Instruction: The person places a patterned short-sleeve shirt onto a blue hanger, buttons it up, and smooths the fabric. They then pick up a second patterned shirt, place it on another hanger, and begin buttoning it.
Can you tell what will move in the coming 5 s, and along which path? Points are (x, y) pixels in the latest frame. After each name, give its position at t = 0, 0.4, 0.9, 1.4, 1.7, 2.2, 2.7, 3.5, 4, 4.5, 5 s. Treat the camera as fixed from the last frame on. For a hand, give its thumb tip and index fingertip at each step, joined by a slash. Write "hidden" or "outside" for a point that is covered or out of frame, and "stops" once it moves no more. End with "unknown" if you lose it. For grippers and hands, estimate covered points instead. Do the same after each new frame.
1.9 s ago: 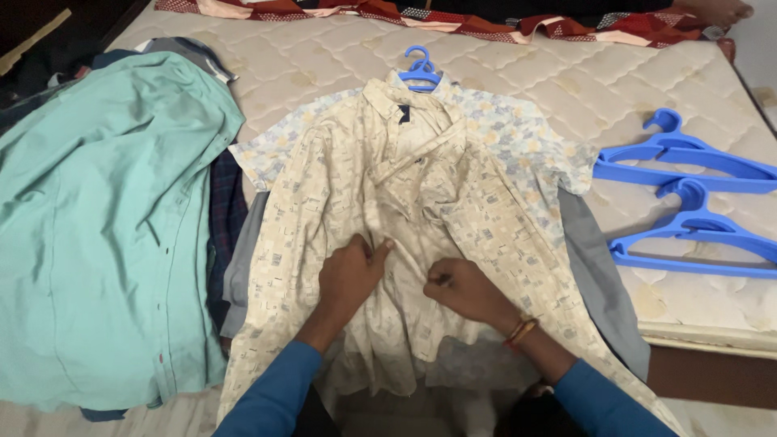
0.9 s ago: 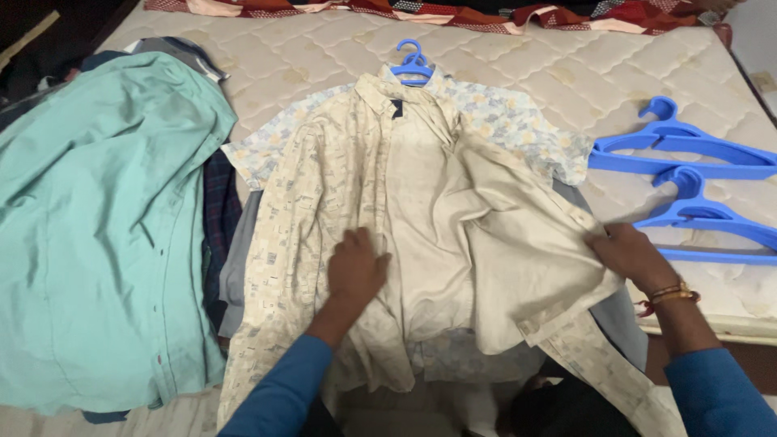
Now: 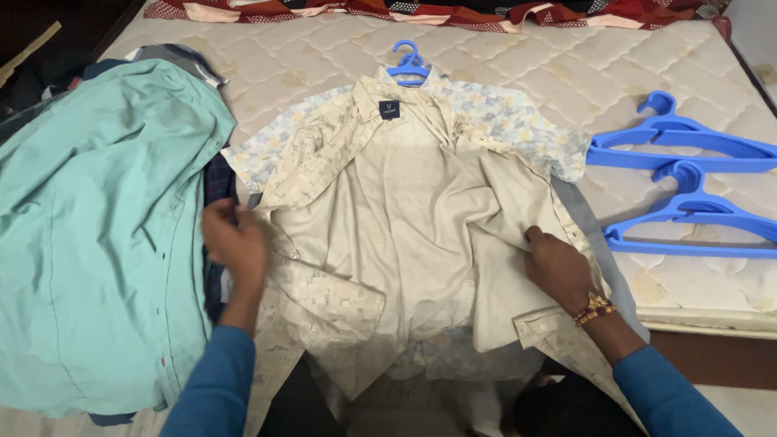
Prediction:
cream patterned long-sleeve shirt: (407, 228) (408, 224) (412, 230) (416, 242) (422, 222) stops
blue plastic hanger: (671, 127) (671, 127) (671, 127) (671, 127) (671, 127) (671, 127) (671, 127) (694, 116) (700, 116) (691, 105) (564, 116)
left hand: (245, 211)/(229, 202) (424, 295)/(421, 280) (428, 302)/(421, 301) (439, 320)/(425, 321) (456, 237)/(456, 203) (536, 198)/(541, 165) (572, 169)/(583, 144) (614, 152)/(630, 133) (627, 146)/(622, 142) (589, 143)/(586, 139) (466, 160)/(468, 153)
right hand: (530, 254)/(532, 239) (485, 278)/(506, 258) (499, 330)/(508, 325) (491, 342)/(492, 341) (557, 211)/(553, 204) (667, 178)/(663, 173) (683, 162)/(686, 155) (661, 163)/(662, 138) (672, 153)/(662, 143) (646, 149)/(645, 145) (597, 174)/(594, 161)

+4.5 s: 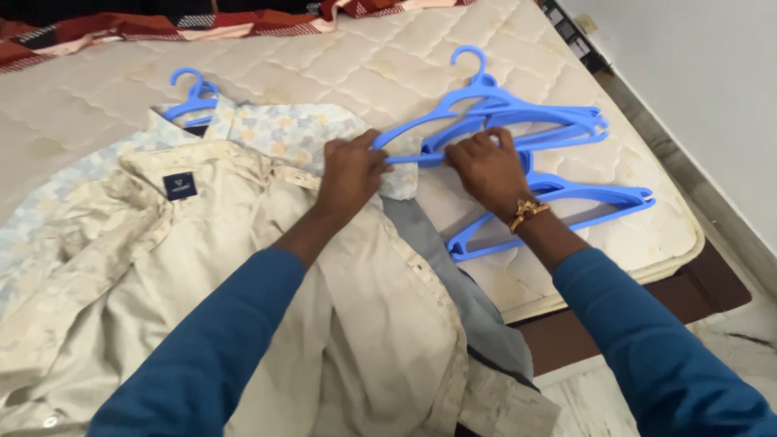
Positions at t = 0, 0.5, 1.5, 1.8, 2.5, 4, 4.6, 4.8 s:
cream patterned long-sleeve shirt: (231, 303) (231, 303) (234, 323) (221, 330) (219, 331) (249, 318) (238, 324) (241, 326)
blue plastic hanger: (483, 103) (346, 149) (283, 176) (253, 185) (199, 178) (200, 177) (187, 175) (192, 172)
left hand: (390, 169)/(386, 166) (238, 234)/(238, 224) (108, 275)/(104, 254) (39, 237)/(46, 248) (167, 289)/(184, 279) (202, 230)/(207, 234) (187, 226)/(192, 209) (191, 275)/(149, 251)
right hand: (452, 161)/(450, 156) (401, 210)/(394, 195) (327, 227)/(321, 227) (294, 236)/(285, 230) (228, 231)/(227, 227) (236, 204)/(242, 198) (223, 264)/(225, 246) (232, 254)/(235, 244)

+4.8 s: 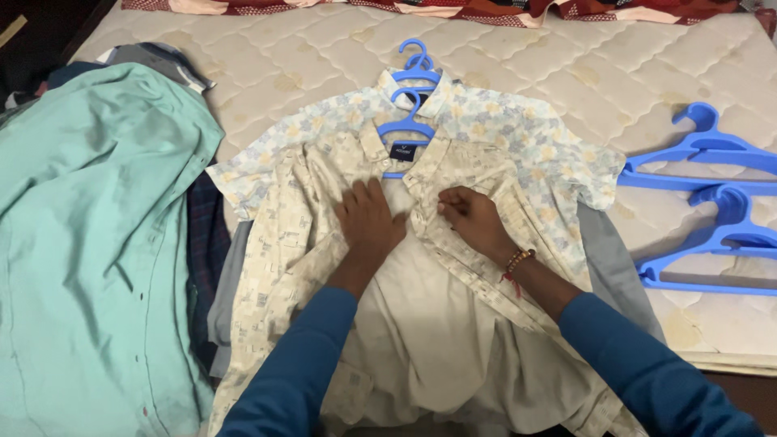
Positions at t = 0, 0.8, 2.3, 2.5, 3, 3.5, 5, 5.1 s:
left hand: (398, 216)/(375, 186) (376, 228)/(372, 217) (401, 187)/(387, 166) (397, 189)/(396, 176) (408, 177)/(401, 176) (407, 186)/(404, 186) (400, 191)/(403, 194) (401, 192)/(404, 193)
right hand: (441, 207)/(441, 200) (428, 201)/(427, 194) (431, 177)/(425, 185) (422, 183)/(419, 184) (418, 189)/(419, 185) (415, 196)/(415, 190) (415, 192)/(409, 190) (416, 193)/(408, 191)

